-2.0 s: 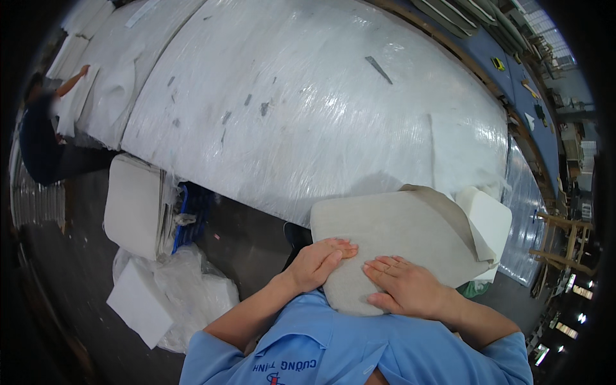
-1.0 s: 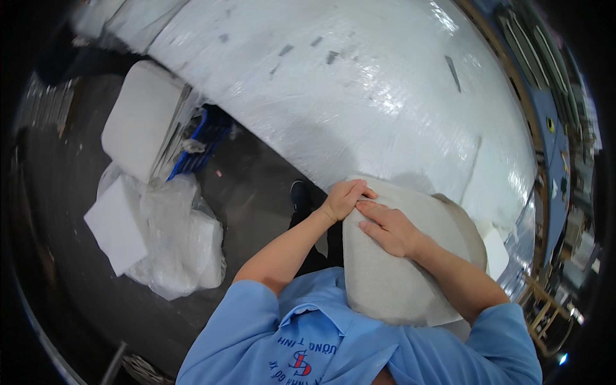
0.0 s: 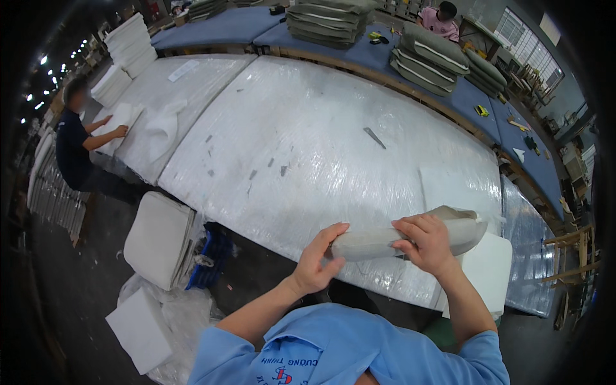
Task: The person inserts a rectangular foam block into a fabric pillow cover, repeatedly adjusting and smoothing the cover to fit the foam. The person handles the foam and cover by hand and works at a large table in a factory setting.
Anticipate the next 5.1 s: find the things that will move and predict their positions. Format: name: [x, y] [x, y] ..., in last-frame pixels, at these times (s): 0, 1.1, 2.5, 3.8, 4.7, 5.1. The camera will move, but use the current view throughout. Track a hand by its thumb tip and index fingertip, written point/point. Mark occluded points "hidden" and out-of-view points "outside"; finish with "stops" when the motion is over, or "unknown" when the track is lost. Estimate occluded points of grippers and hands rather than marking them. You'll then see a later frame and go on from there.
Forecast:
foam cushion in beige fabric cover: [399, 241] [414, 223] [423, 233] [403, 264] [386, 292] [380, 298]
left hand: [342, 258]/[345, 227] [337, 227]/[336, 202] [376, 249]/[381, 225] [377, 284]/[375, 269] [349, 256]/[348, 255] [341, 249]/[339, 250]
right hand: [389, 253]/[394, 225] [337, 203]/[346, 205] [384, 240]/[394, 232] [390, 299]/[392, 278] [360, 261]/[356, 255] [352, 252]/[348, 250]

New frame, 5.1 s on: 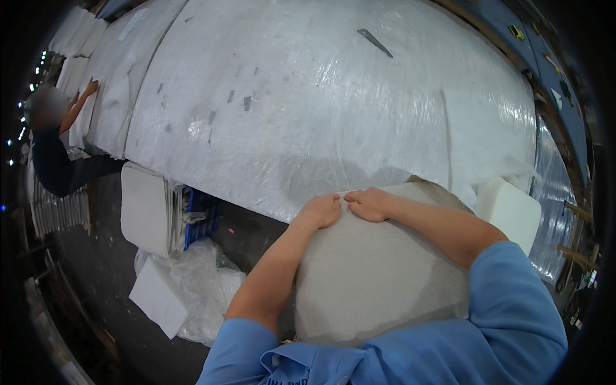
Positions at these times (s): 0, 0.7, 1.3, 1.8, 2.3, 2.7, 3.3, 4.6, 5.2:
foam cushion in beige fabric cover: [383, 265] [398, 270] [426, 264] [428, 249] [431, 260] [419, 263] [394, 264] [384, 251] [446, 252]
left hand: [336, 199]/[336, 196] [342, 283]/[352, 263] [391, 295]/[412, 252] [410, 266]/[391, 251] [422, 284]/[415, 251] [415, 308]/[410, 264] [397, 259]/[387, 233] [369, 183]/[363, 176] [435, 287]/[446, 222]
right hand: [350, 205]/[346, 197] [450, 303]/[445, 266] [428, 281]/[454, 250] [431, 268]/[449, 233] [434, 280]/[448, 257] [429, 305]/[441, 286] [407, 290]/[408, 258] [441, 321]/[435, 285] [447, 262]/[479, 225]

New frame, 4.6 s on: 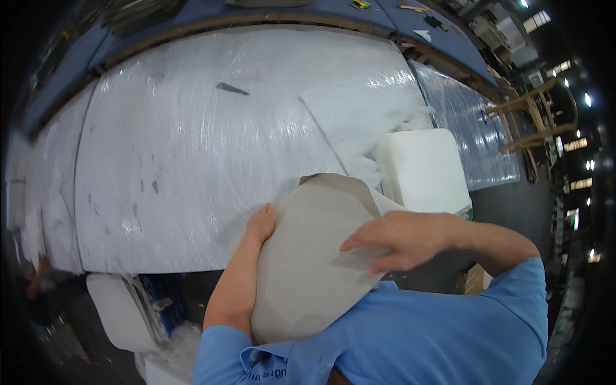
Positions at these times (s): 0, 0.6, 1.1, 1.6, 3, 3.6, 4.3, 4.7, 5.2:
foam cushion in beige fabric cover: [318, 252] [315, 214] [297, 197] [312, 220] [316, 256] [313, 262] [317, 217] [316, 212] [321, 202]
left hand: [271, 205]/[268, 202] [319, 244]/[299, 193] [318, 208]/[290, 193] [339, 229]/[315, 212] [292, 209]/[287, 207] [281, 204]/[278, 200] [304, 259]/[296, 214] [333, 225]/[322, 188] [343, 206]/[316, 196]
right hand: [367, 272]/[343, 247] [335, 223]/[329, 178] [328, 201]/[325, 162] [345, 222]/[344, 198] [298, 214]/[295, 203] [291, 208]/[295, 206] [367, 219]/[361, 179] [355, 219]/[354, 171] [349, 181]/[354, 174]

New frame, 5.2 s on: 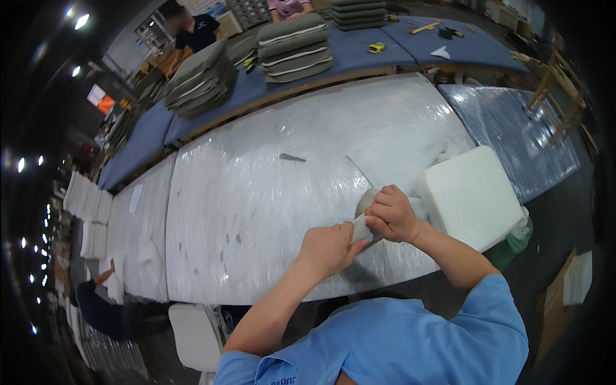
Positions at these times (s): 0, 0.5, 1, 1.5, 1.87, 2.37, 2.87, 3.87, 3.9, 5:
foam cushion in beige fabric cover: [346, 241] [319, 249] [316, 246] [309, 239] [307, 243] [307, 241] [277, 250] [276, 264] [274, 265] [262, 268]
left hand: [364, 242]/[345, 237] [274, 277]/[263, 265] [237, 260]/[255, 261] [271, 259]/[245, 242] [272, 265]/[255, 252] [244, 269]/[260, 256] [206, 246]/[236, 242] [214, 230]/[219, 229] [214, 229]/[220, 229] [225, 230]/[236, 231]
right hand: [364, 223]/[371, 216] [355, 203]/[358, 198] [287, 249]/[298, 236] [291, 251]/[289, 224] [281, 265]/[275, 240] [280, 263]/[270, 241] [302, 251]/[298, 219] [328, 296]/[321, 257] [328, 299]/[319, 259] [273, 283]/[278, 251]

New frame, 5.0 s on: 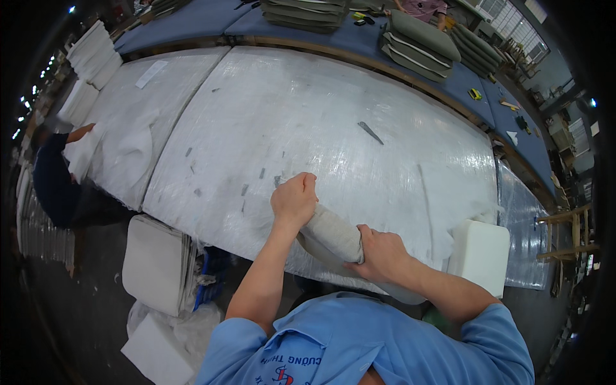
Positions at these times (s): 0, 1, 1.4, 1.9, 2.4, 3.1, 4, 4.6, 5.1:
foam cushion in beige fabric cover: [339, 243] [369, 270] [344, 256] [334, 256] [340, 259] [337, 249] [357, 256] [347, 245] [339, 247]
left hand: [310, 176]/[314, 181] [324, 222]/[317, 211] [284, 194]/[289, 199] [267, 182]/[281, 187] [298, 203]/[280, 191] [278, 196]/[286, 200] [273, 183]/[281, 181] [282, 177]/[286, 169] [270, 181]/[275, 169]
right hand: [347, 266]/[363, 231] [389, 305]/[394, 259] [368, 307]/[374, 263] [293, 251]/[304, 219] [297, 261]/[304, 199] [338, 283]/[350, 237] [396, 320]/[400, 270] [327, 234]/[330, 209] [298, 216]/[297, 184]

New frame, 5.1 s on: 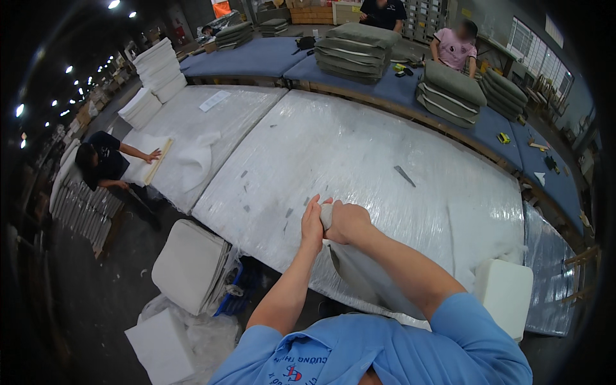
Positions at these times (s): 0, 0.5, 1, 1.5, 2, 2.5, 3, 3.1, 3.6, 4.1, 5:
foam cushion in beige fabric cover: [366, 265] [385, 275] [413, 271] [362, 235] [363, 241] [366, 240] [369, 237] [370, 236] [365, 238] [360, 237] [360, 223]
left hand: [316, 200]/[321, 193] [322, 233]/[317, 232] [374, 230]/[367, 211] [342, 159]/[351, 163] [349, 166]/[349, 170] [351, 168]/[354, 170] [365, 153]/[375, 167] [367, 151]/[376, 166] [355, 157]/[364, 167] [351, 176]/[358, 179] [345, 143]/[360, 146]
right hand: [334, 231]/[337, 207] [374, 243]/[383, 220] [448, 280]/[462, 255] [378, 294]/[387, 273] [374, 177]/[375, 162] [377, 148]/[375, 155] [371, 132]/[382, 153] [372, 133]/[381, 151] [366, 131]/[372, 151] [384, 166]/[378, 164] [376, 146]/[365, 152]

